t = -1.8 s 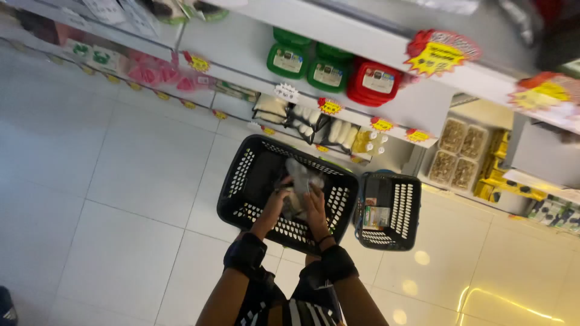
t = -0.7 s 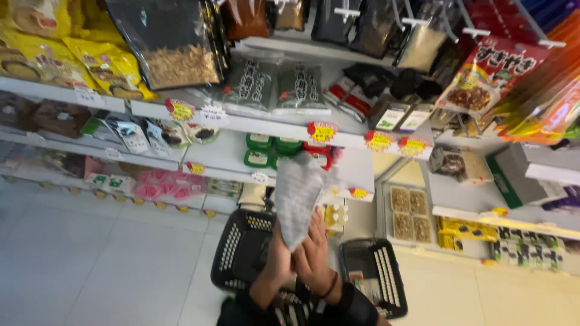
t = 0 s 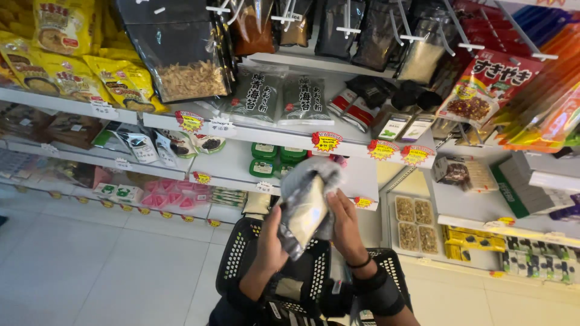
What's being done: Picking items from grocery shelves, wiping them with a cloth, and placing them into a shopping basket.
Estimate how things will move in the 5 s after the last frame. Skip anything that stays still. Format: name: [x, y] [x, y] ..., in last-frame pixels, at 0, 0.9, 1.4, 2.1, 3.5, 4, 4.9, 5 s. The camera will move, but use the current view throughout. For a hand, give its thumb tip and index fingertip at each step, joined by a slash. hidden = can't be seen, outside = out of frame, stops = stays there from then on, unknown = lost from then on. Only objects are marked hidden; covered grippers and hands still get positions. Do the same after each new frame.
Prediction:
grey striped cloth: [314, 177] [325, 195] [315, 205] [279, 225] [309, 280] [309, 280] hidden hidden
black pouch of cream powder: [304, 216] [309, 208] [295, 219] [281, 229] [329, 214] [351, 208] [431, 137] [440, 114]
left hand: [275, 208]/[293, 201] [304, 221]/[313, 192] [305, 219]/[316, 202] [271, 219]/[271, 210] [320, 206]/[316, 195] [345, 211]/[334, 187] [438, 110]/[434, 106] [444, 82]/[439, 79]
right hand: [334, 201]/[341, 190] [310, 226]/[317, 202] [319, 230]/[319, 204] [297, 250]/[291, 249] [343, 225]/[343, 211] [372, 209]/[371, 205] [463, 119]/[464, 110] [472, 93]/[475, 80]

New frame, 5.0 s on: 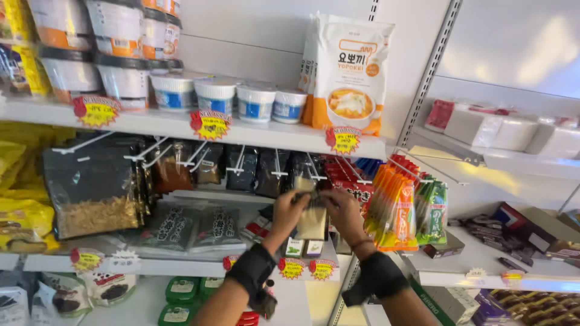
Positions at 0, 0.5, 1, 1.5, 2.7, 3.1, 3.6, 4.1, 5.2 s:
black pouch of cream powder: [311, 217] [309, 193] [307, 187] [307, 176] hidden hidden hidden [310, 191] [310, 191]
left hand: [309, 197]/[307, 195] [309, 172]/[305, 168] [303, 169]/[302, 166] [305, 185]/[305, 178] outside outside outside outside outside/[211, 303]
right hand: [323, 201]/[322, 193] [324, 177]/[322, 170] [315, 175]/[313, 164] [311, 185]/[310, 179] outside outside outside outside outside

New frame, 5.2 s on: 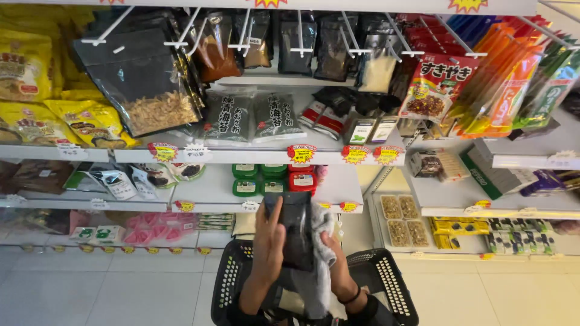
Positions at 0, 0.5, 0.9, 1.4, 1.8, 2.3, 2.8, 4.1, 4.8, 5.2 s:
grey striped cloth: [319, 263] [309, 206] [296, 220] [283, 229] [276, 272] hidden hidden [262, 286] [278, 304] [283, 310]
black pouch of dark seasoning: [294, 231] [297, 233] [281, 234] [273, 236] [260, 273] [311, 193] [354, 75] [334, 54] stops
left hand: [279, 224]/[278, 201] [292, 251]/[295, 214] [263, 237]/[278, 211] [277, 234]/[272, 218] [268, 272]/[250, 265] [305, 200]/[302, 186] [344, 77]/[344, 46] [312, 137]/[312, 125] [288, 321]/[280, 310] [288, 316]/[284, 321]
right hand: [326, 239]/[319, 226] [309, 234]/[307, 215] [296, 239]/[295, 217] [285, 240]/[283, 230] [276, 279]/[276, 273] [322, 191]/[334, 178] [362, 69]/[366, 47] [324, 140]/[328, 123] outside/[295, 324] outside/[290, 309]

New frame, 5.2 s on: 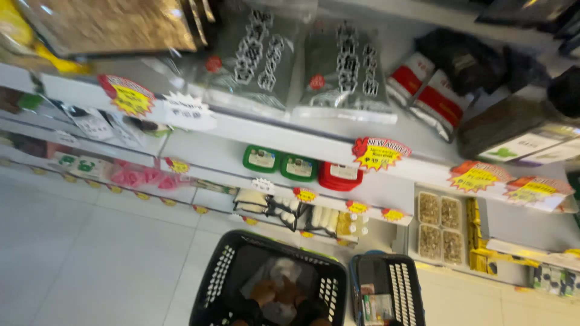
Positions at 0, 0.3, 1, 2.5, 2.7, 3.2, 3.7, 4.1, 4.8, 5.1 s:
grey striped cloth: [276, 276] [269, 273] [285, 36] [317, 25] stops
black pouch of cream powder: [294, 296] [294, 296] [294, 296] [294, 296] [294, 296] [294, 296] hidden hidden [291, 282] [284, 285]
black-lidded herb jar, green label: [512, 134] [512, 134] [512, 134] [545, 79] [556, 84] [410, 250] [250, 247] [254, 242] [237, 248] [237, 248]
black-lidded herb jar, purple label: [560, 140] [560, 140] [560, 140] outside outside [489, 255] [278, 244] [272, 247] [255, 251] [255, 251]
left hand: [282, 290]/[277, 293] [273, 280]/[271, 262] [317, 89]/[298, 50] [522, 115]/[549, 38] [533, 119]/[564, 38] [424, 285]/[426, 218] [256, 257]/[242, 237] [253, 252]/[245, 228] [279, 276]/[276, 282] [286, 267]/[280, 267]
right hand: [272, 299]/[282, 273] [270, 284]/[279, 272] [328, 108]/[352, 78] [568, 112]/outside outside [472, 280]/[526, 235] [267, 251]/[281, 230] [263, 247]/[277, 225] [294, 285]/[300, 274] [285, 288]/[289, 275]

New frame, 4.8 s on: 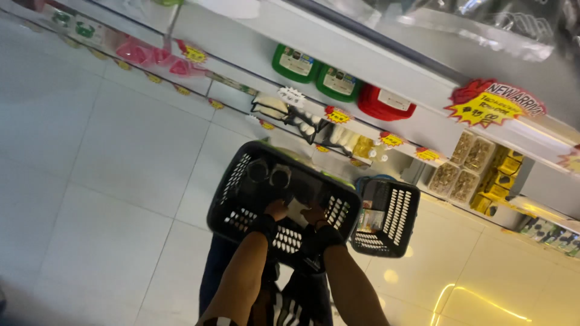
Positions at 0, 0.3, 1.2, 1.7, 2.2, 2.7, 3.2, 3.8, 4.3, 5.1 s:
grey striped cloth: outside outside outside outside outside [447, 264] hidden outside outside [323, 302]
black pouch of cream powder: [297, 211] [292, 215] [286, 215] [338, 118] [304, 88] [330, 168] [378, 205] [417, 290] [432, 318] [343, 193]
left hand: [289, 207]/[285, 211] [299, 203]/[293, 201] [285, 212]/[284, 204] [336, 114]/[327, 97] [286, 59]/[285, 6] [335, 189]/[361, 160] [378, 244]/[400, 194] [384, 288]/[409, 227] outside/[470, 287] [349, 225]/[330, 169]
right hand: [300, 215]/[306, 206] [293, 219]/[298, 207] [293, 224]/[290, 219] [397, 124]/[418, 91] outside [377, 238]/[409, 174] unknown

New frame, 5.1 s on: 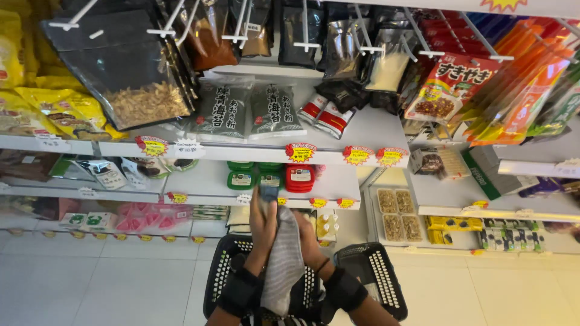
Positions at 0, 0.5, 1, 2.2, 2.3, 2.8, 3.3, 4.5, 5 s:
grey striped cloth: [284, 258] [288, 273] [288, 271] [288, 271] [288, 271] [294, 268] [300, 265] [292, 284] [293, 287]
black pouch of cream powder: [269, 197] [286, 248] [374, 113] [368, 63] [369, 61] [384, 64] hidden hidden hidden
left hand: [272, 205]/[257, 188] [290, 244]/[277, 226] [368, 121]/[368, 92] [362, 130]/[359, 119] [362, 150]/[373, 148] [362, 194]/[360, 170] [300, 261]/[300, 257] [273, 268]/[271, 252] [272, 268]/[273, 250]
right hand: [285, 232]/[285, 217] [292, 262]/[291, 259] [393, 103]/[397, 101] [387, 55]/[390, 37] [387, 52]/[393, 34] [400, 86]/[414, 67] [311, 244]/[311, 239] [293, 282]/[303, 267] [297, 277]/[304, 269]

